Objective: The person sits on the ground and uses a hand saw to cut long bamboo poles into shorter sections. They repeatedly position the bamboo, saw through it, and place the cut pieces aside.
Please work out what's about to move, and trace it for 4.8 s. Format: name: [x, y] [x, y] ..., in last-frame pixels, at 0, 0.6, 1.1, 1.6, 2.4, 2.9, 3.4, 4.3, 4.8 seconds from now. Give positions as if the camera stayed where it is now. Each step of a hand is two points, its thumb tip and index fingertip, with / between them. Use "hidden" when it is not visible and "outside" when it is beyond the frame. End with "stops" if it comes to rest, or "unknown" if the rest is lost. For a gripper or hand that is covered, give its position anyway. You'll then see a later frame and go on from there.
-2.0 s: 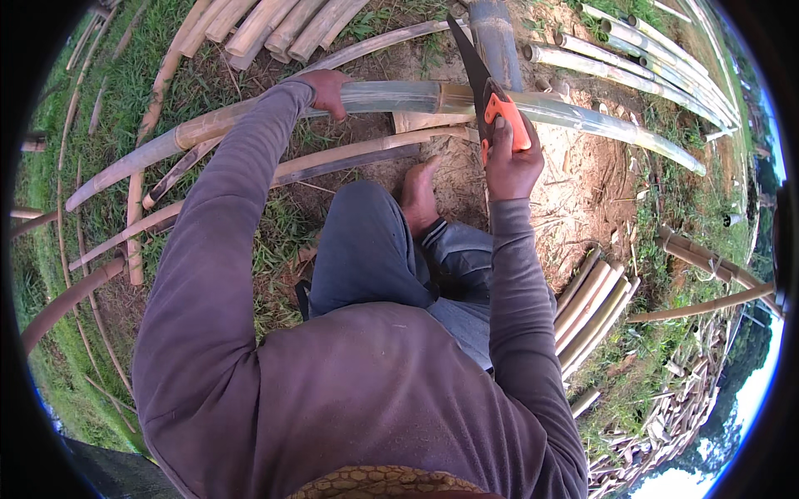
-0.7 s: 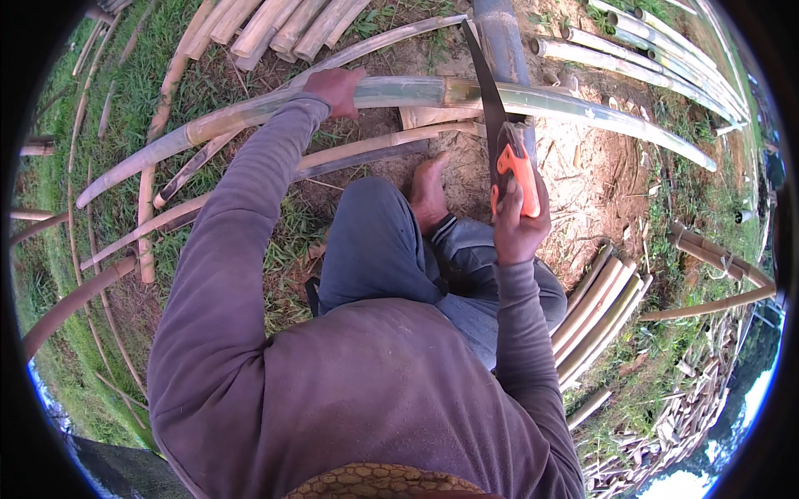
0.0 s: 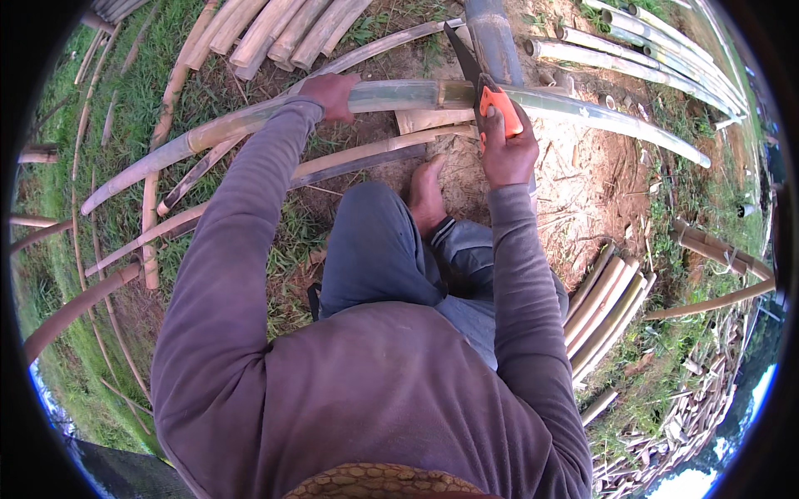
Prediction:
hand saw with orange handle: [482, 85] [476, 93] [605, 265] [597, 266] [584, 267] stops
thick pale bamboo pole section: [266, 114] [280, 122] [242, 281] [312, 303] [338, 268] [392, 274] [301, 75] outside [287, 12]
green bamboo pole section: [609, 119] [587, 113] [587, 113] [587, 113] [587, 113] [587, 113] [587, 113] [587, 113] [576, 109]
left hand: [343, 121]/[351, 90] [319, 129]/[328, 93] [421, 182]/[430, 145] [426, 243]/[436, 157] [304, 244]/[230, 178] [162, 337]/[170, 323] [233, 346]/[242, 340] [249, 44]/[250, 59] [484, 118]/[481, 84]
right hand: [491, 130]/[502, 116] [489, 139]/[503, 124] [586, 263]/[603, 266] [624, 256]/[608, 228] [611, 209]/[569, 161] [553, 135]/[533, 120] [349, 18]/[362, 22] [448, 243]/[455, 227] [452, 245]/[460, 233]

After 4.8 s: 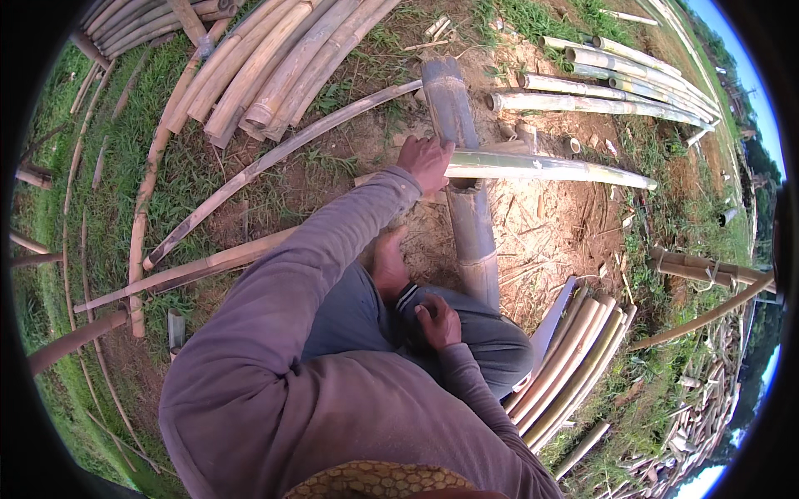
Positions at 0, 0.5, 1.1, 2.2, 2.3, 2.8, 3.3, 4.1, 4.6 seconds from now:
green bamboo pole section: [543, 167] [344, 173] [328, 181] [334, 95] [283, 94] [320, 204] [322, 188] [322, 211] [304, 193]
thin split bamboo strip: [275, 155] [275, 155] [275, 155] [275, 155] [275, 155] [275, 155] [281, 151] [274, 172] [358, 130]
left hand: [448, 186]/[446, 151] [124, 232]/[118, 201] [276, 221]/[265, 182] unknown
right hand: [417, 309]/[426, 297] [418, 296]/[427, 286] [425, 299]/[431, 289] [501, 239]/[569, 219] [505, 217]/[570, 184] [499, 224]/[503, 189] [448, 189]/[456, 154] [450, 200]/[465, 168] [437, 185]/[456, 152]

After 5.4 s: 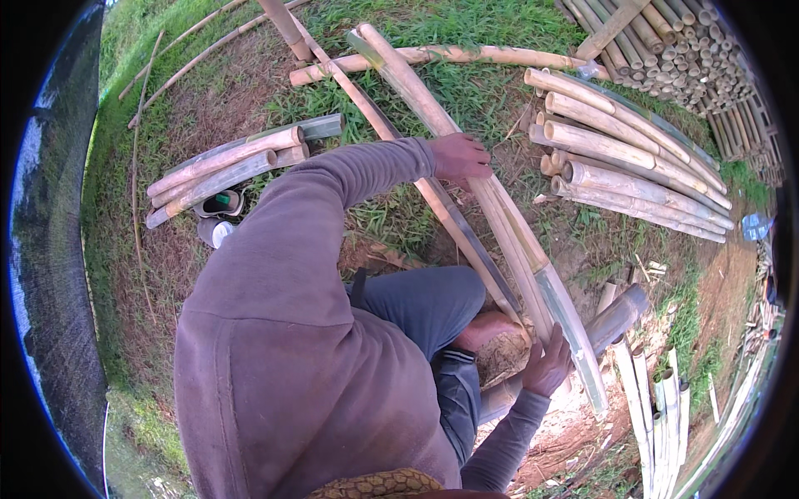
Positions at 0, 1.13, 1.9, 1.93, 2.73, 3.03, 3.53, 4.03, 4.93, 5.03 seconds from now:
hand saw with orange handle: [519, 457] [519, 457] [426, 460] [426, 461] [547, 395] [543, 384] [525, 388] [566, 364] [556, 362] [527, 381]
green bamboo pole section: [499, 206] [519, 249] [528, 253] [529, 250] [527, 249] [520, 241] [519, 245] [530, 250] [524, 241] [522, 241]
thin split bamboo strip: [481, 181] [500, 198] [518, 210] [518, 205] [507, 198] [499, 190] [494, 189] [457, 200] stops
left hand: [462, 191]/[482, 175] [513, 268]/[552, 256] [512, 250]/[541, 238] [512, 250]/[541, 238] [519, 262]/[546, 254] [518, 263]/[545, 256] [517, 267]/[543, 256] [519, 280]/[543, 264] [522, 258]/[543, 250] [519, 261]/[540, 250]
right hand: [534, 338]/[560, 324] [532, 272]/[547, 263] [386, 442]/[396, 449] [384, 443]/[395, 449] [502, 407]/[519, 413] [501, 403]/[519, 402] [487, 411]/[504, 411] [533, 382]/[544, 377] [521, 392]/[531, 390] [489, 417]/[500, 412]

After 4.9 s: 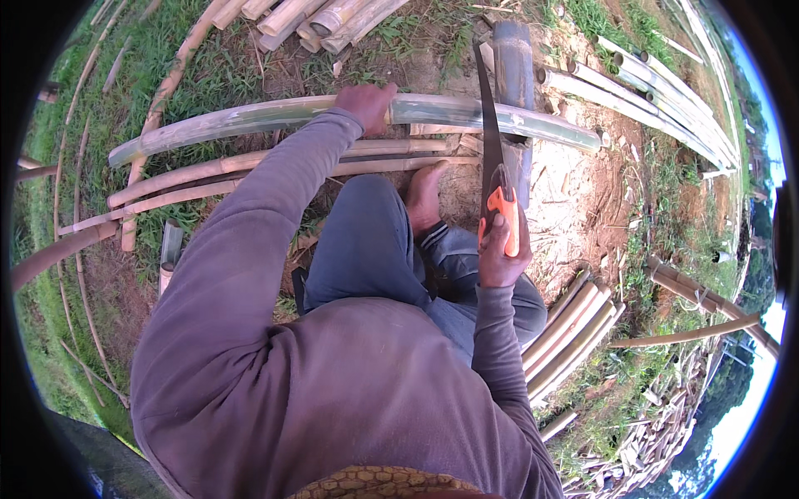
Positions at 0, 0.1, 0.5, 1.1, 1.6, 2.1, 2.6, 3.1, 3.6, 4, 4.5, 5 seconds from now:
hand saw with orange handle: [494, 162] [491, 201] [491, 145] [495, 182] [502, 121] [508, 152] [505, 138] [513, 124] [517, 123] [516, 142] [512, 165] [538, 161]
green bamboo pole section: [362, 109] [361, 110] [362, 110] [362, 110] [365, 109] [366, 107] [365, 105] [372, 101] stops
left hand: [377, 120]/[384, 95] [378, 125]/[384, 98] [381, 128]/[385, 100] [381, 135]/[386, 103] [401, 130]/[416, 85] [422, 107]/[433, 93] [422, 119]/[431, 96] [424, 130]/[432, 104] [422, 130]/[432, 102] [423, 125]/[431, 102] [424, 121]/[438, 89] [349, 123]/[357, 90]
right hand: [500, 217]/[510, 202] [499, 267]/[508, 248] [504, 198]/[510, 186] [506, 247]/[514, 230] [506, 162]/[513, 154] [505, 206]/[511, 192] [505, 192]/[516, 178] [509, 170]/[522, 156] [501, 172]/[512, 160] [497, 208]/[511, 194] [492, 242]/[506, 227] [513, 215]/[529, 199]

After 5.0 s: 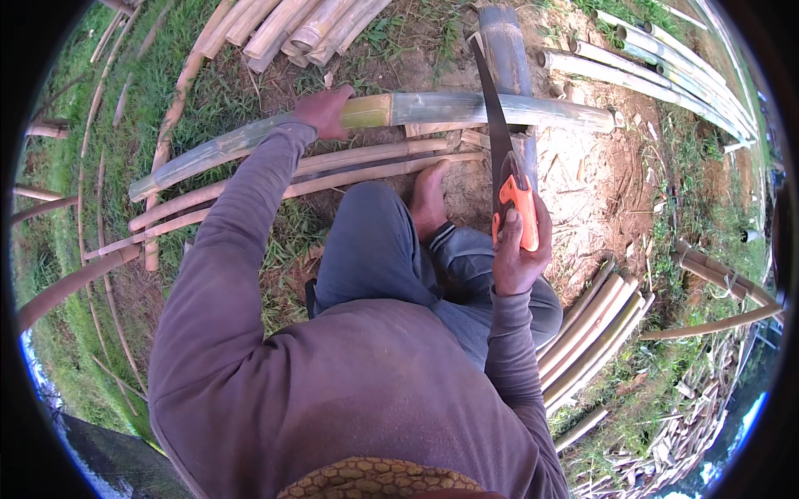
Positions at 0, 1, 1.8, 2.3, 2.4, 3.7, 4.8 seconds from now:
hand saw with orange handle: [504, 152] [503, 200] [500, 142] [500, 135] [503, 204] [503, 155] [497, 155]
left hand: [344, 134]/[347, 100] [353, 121]/[357, 97] [356, 118]/[358, 86] [353, 119]/[360, 93] [352, 124]/[360, 99] [369, 130]/[370, 96] [373, 127]/[375, 99]
right hand: [512, 212]/[529, 193] [516, 262]/[532, 239] [504, 194]/[516, 177] [507, 191]/[516, 175] [505, 280]/[521, 258] [508, 212]/[522, 196] [506, 210]/[518, 190]

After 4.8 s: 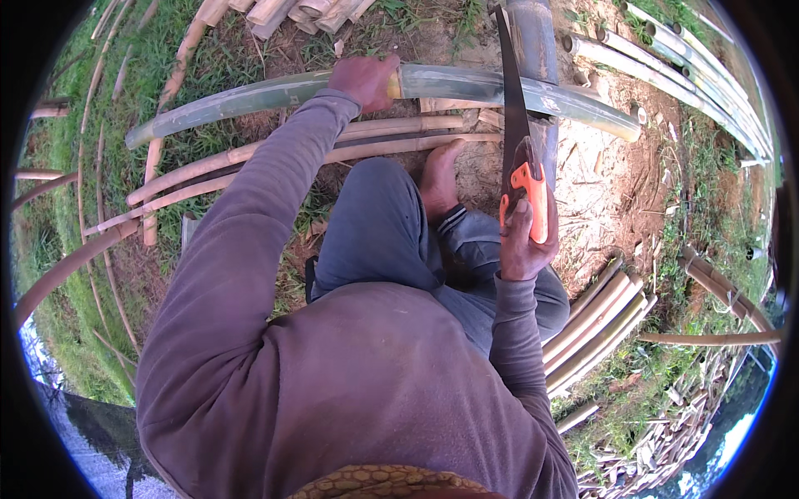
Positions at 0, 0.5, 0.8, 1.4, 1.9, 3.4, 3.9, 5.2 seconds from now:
hand saw with orange handle: [518, 140] [520, 174] [520, 164] [519, 186] [603, 185] [603, 129] [601, 143] [581, 202]
green bamboo pole section: [377, 82] [378, 81] [377, 80] [383, 76] [478, 83] [486, 81] [485, 82] [475, 80]
left hand: [384, 99]/[388, 69] [386, 99]/[389, 71] [388, 89]/[390, 62] [390, 89]/[390, 60] [495, 102]/[497, 73] [500, 104]/[499, 76] [501, 103]/[498, 75] [499, 105]/[490, 70]
right hand: [524, 200]/[537, 179] [530, 242]/[548, 217] [532, 217]/[545, 197] [525, 249]/[544, 229] [605, 246]/[611, 228] [608, 163]/[601, 168] [605, 184]/[599, 188] [577, 252]/[573, 248]

